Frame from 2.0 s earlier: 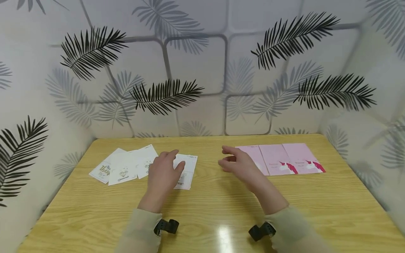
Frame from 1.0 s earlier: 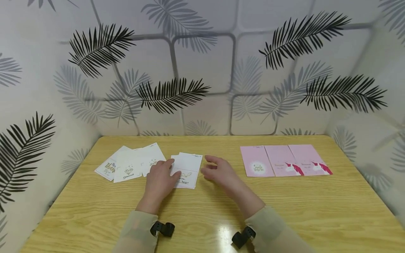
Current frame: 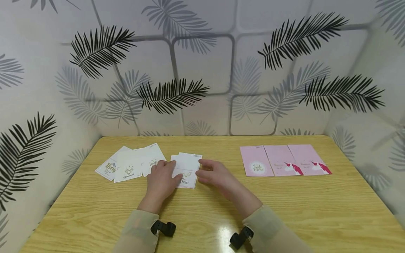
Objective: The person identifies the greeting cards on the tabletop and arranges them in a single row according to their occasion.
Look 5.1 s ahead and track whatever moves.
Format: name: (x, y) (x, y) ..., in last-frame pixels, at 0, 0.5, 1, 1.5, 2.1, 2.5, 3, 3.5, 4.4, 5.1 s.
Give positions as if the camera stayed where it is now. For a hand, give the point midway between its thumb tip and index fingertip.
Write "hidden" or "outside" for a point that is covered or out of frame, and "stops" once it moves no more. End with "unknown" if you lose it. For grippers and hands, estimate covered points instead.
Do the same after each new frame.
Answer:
white greeting card with heart design: (187, 170) (187, 170) (187, 170) (186, 168) (186, 166) (190, 159) (212, 152) (226, 151) (230, 159) (229, 161)
right hand: (199, 164) (200, 162) (200, 162) (198, 162) (196, 163) (204, 156) (223, 151) (239, 149) (243, 157) (241, 159)

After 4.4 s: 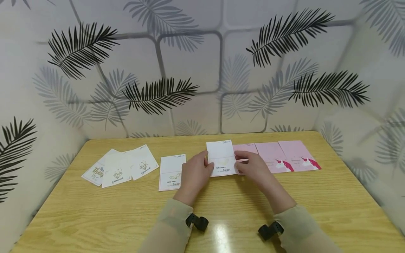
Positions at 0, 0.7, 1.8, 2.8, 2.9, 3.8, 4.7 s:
left hand: (211, 161) (211, 160) (212, 158) (211, 154) (210, 153) (207, 155) (162, 161)
right hand: (234, 156) (232, 158) (229, 163) (230, 161) (230, 160) (232, 158) (205, 156)

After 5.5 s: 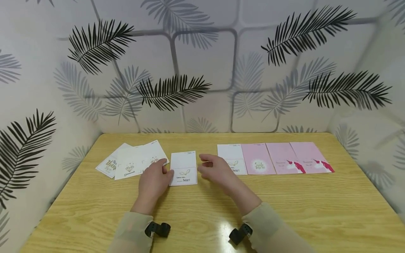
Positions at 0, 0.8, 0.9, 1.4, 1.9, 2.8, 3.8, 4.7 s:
white greeting card with heart design: (184, 168) (184, 168) (184, 168) (184, 168) (184, 168) (183, 166) (187, 157) (204, 151)
left hand: (173, 164) (174, 166) (174, 166) (174, 166) (174, 166) (174, 165) (177, 157) (194, 151)
right hand: (201, 159) (198, 161) (198, 162) (198, 161) (198, 160) (195, 163) (199, 157) (218, 154)

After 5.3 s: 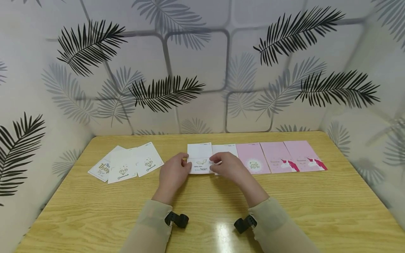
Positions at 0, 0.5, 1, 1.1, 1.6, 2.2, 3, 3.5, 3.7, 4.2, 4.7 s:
left hand: (191, 158) (192, 160) (192, 161) (192, 160) (192, 161) (192, 161) (191, 160) (183, 155) (170, 155) (144, 159) (142, 161)
right hand: (211, 161) (210, 165) (209, 169) (209, 169) (209, 169) (209, 168) (210, 161) (207, 154) (201, 153) (177, 153) (165, 154)

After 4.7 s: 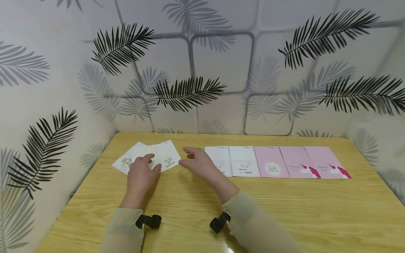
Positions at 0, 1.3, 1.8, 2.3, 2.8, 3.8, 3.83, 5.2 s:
white greeting card with diamond design: (166, 156) (166, 155) (169, 153) (170, 154) (172, 152) (183, 151) (184, 152) (193, 161)
left hand: (161, 158) (164, 162) (164, 162) (164, 161) (166, 160) (174, 155) (175, 155) (185, 163)
right hand: (184, 152) (182, 153) (180, 157) (181, 159) (183, 158) (197, 154) (198, 154) (204, 166)

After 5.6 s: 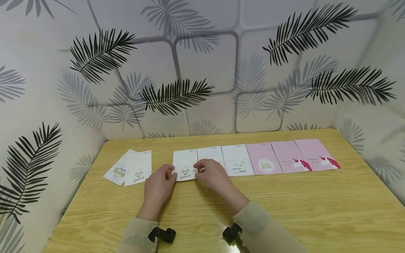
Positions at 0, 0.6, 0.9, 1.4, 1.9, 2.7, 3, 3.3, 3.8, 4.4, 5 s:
left hand: (178, 168) (178, 169) (178, 169) (178, 169) (178, 169) (155, 164) (142, 165) (136, 166) (136, 168) (136, 170) (137, 171)
right hand: (197, 168) (196, 169) (196, 170) (195, 170) (195, 170) (187, 165) (178, 163) (168, 163) (157, 165) stops

